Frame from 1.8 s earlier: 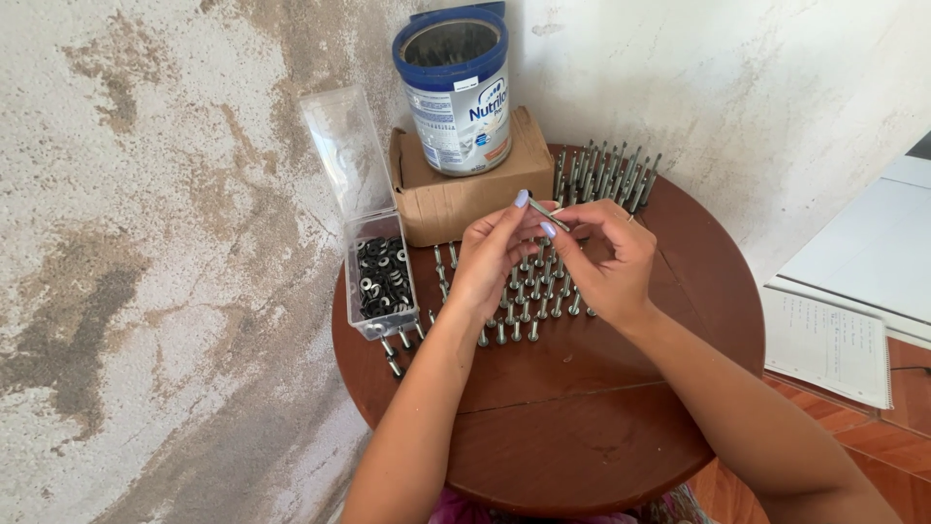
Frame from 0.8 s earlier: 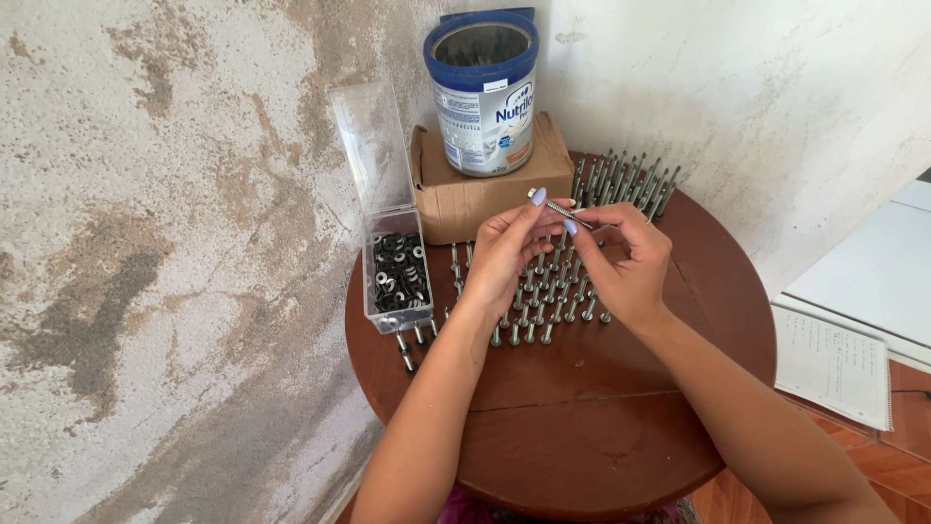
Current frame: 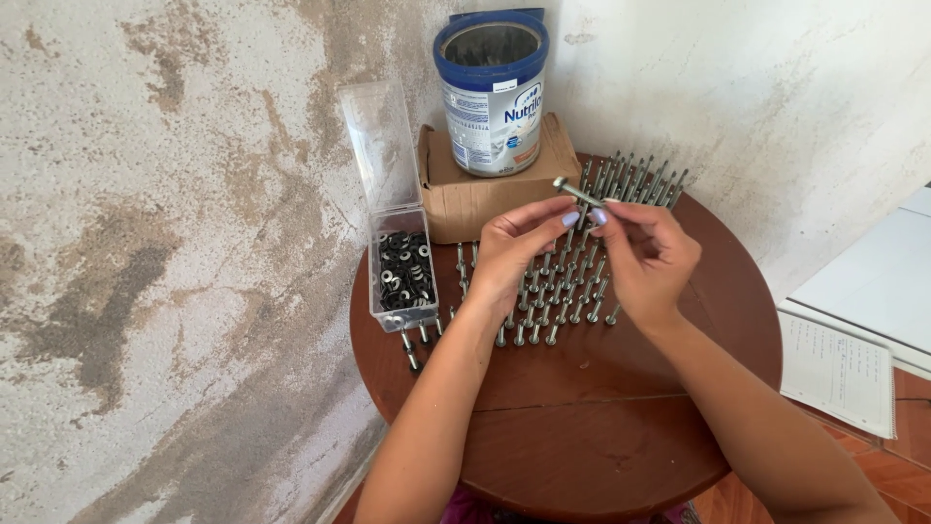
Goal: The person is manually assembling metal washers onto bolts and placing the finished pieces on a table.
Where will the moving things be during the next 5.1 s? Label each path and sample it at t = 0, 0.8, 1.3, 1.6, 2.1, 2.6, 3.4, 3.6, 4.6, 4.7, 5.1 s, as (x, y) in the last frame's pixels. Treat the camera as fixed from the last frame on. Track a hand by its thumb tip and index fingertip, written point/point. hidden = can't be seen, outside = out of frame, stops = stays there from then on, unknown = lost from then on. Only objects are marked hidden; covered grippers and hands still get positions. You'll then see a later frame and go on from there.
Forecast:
long silver bolt with washer: (585, 196) (519, 46) hidden hidden hidden hidden hidden hidden hidden hidden hidden
long silver bolt with washer: (676, 192) (676, 192) (676, 192) (673, 198) (702, 206) (553, 210) (558, 212) (566, 214) (585, 231) (595, 233) (604, 243)
left hand: (574, 218)/(566, 199) (561, 210)/(560, 194) (550, 213)/(546, 191) (558, 209)/(554, 194) (569, 215)/(564, 200) (561, 215)/(562, 207) (566, 209)/(569, 191) (581, 216)/(582, 202) (598, 239)/(597, 212) (598, 238)/(598, 213) (605, 250)/(607, 227)
right hand: (600, 213)/(609, 203) (534, 23)/(525, 9) (648, 107)/(645, 101) (698, 179)/(686, 170) (714, 199)/(705, 194) (583, 219)/(578, 210) (562, 233)/(562, 221) (559, 237)/(556, 221) (571, 232)/(574, 223) (579, 227)/(582, 219) (592, 222)/(595, 218)

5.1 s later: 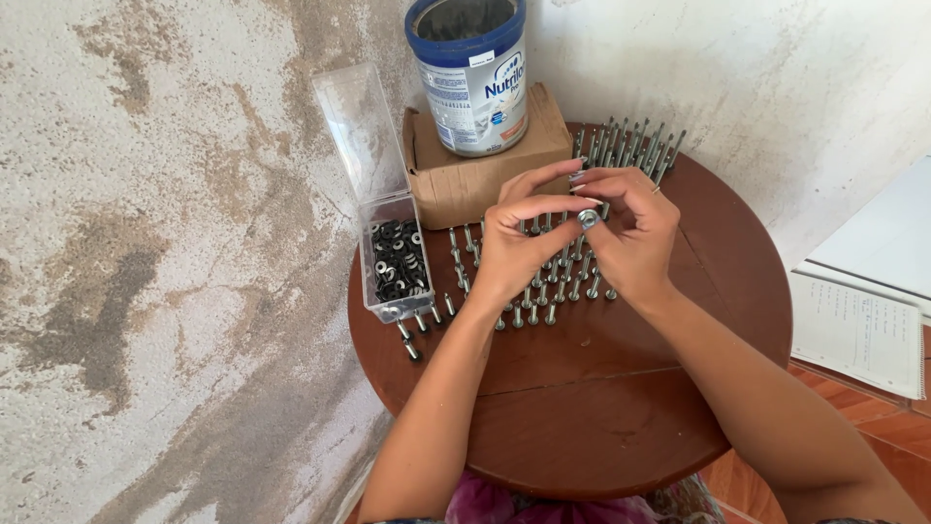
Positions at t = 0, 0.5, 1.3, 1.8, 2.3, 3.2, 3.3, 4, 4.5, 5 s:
long silver bolt with washer: (588, 218) (582, 209) (544, 185) (552, 189) (581, 218) (541, 183) (546, 182) (488, 0) hidden hidden
left hand: (592, 225)/(592, 201) (588, 217)/(583, 193) (555, 182)/(552, 168) (572, 192)/(565, 178) (599, 230)/(595, 205) (554, 181)/(547, 163) (560, 179)/(552, 164) (580, 208)/(587, 196) (583, 210)/(592, 201) (594, 215)/(596, 204)
right hand: (580, 197)/(582, 193) (562, 208)/(570, 201) (547, 208)/(545, 192) (553, 209)/(572, 192) (570, 204)/(584, 191) (558, 200)/(564, 187) (568, 190)/(575, 177) outside (571, 18)/(547, 18) (678, 156)/(669, 147)

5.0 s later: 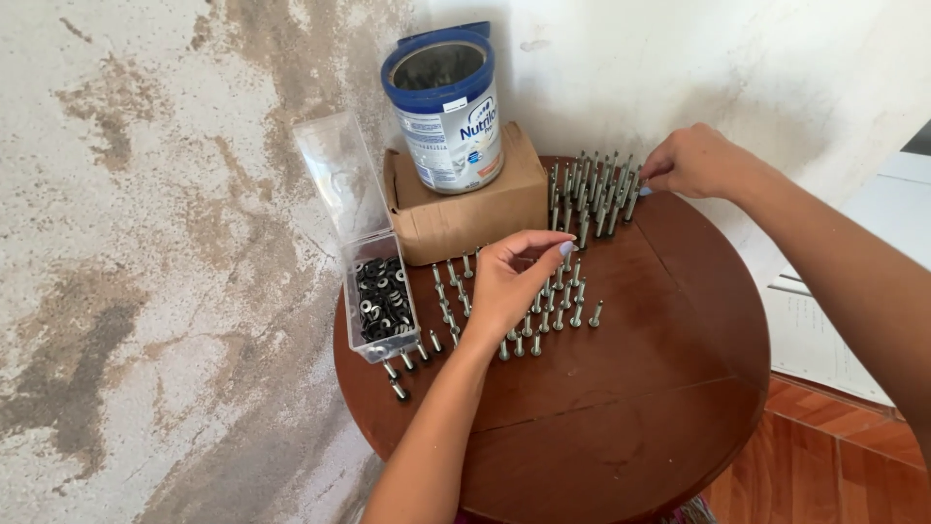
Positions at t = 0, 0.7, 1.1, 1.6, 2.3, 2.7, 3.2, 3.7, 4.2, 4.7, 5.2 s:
long silver bolt with washer: (633, 199) (661, 236) (509, 214) (508, 214) (515, 231) (511, 233) (515, 232) (511, 230) (513, 230) (544, 243) (553, 249)
left hand: (570, 248)/(571, 238) (569, 244)/(571, 233) (545, 232)/(533, 208) (519, 215)/(516, 195) (536, 222)/(526, 207) (533, 220)/(524, 210) (531, 222)/(526, 211) (528, 216)/(524, 207) (531, 220)/(527, 211) (557, 244)/(553, 223) (558, 247)/(563, 231)
right hand: (648, 185)/(639, 176) (667, 219)/(657, 222) (557, 193)/(542, 187) (518, 243)/(510, 232) (511, 258)/(502, 242) (513, 259)/(503, 248) (512, 257)/(511, 252) (516, 253)/(512, 243) (517, 255)/(516, 245) (528, 244)/(533, 227) (539, 236)/(552, 235)

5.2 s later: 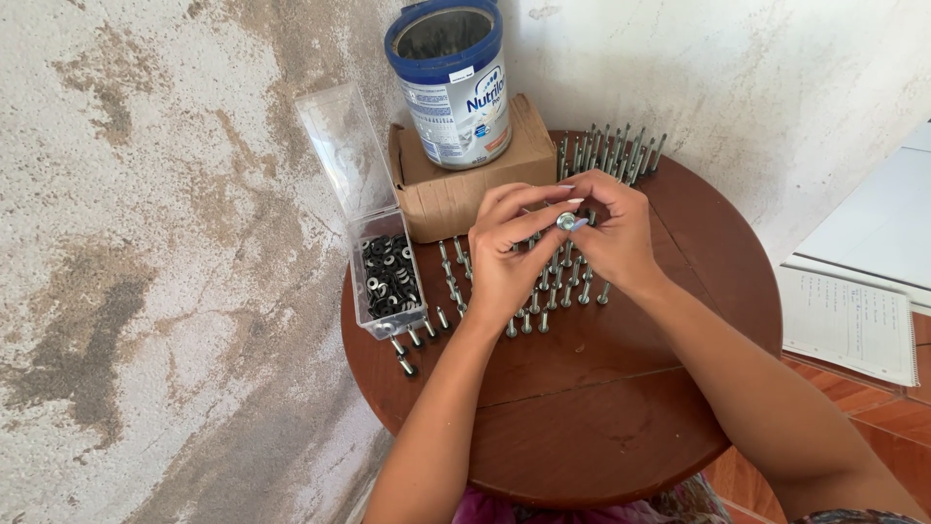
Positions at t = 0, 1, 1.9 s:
long silver bolt with washer: (567, 221) (567, 220) (521, 203)
left hand: (573, 220)/(578, 202) (573, 216)/(581, 201) (535, 194)/(529, 185)
right hand: (552, 210)/(565, 208) (548, 210)/(566, 213) (524, 230)/(526, 225)

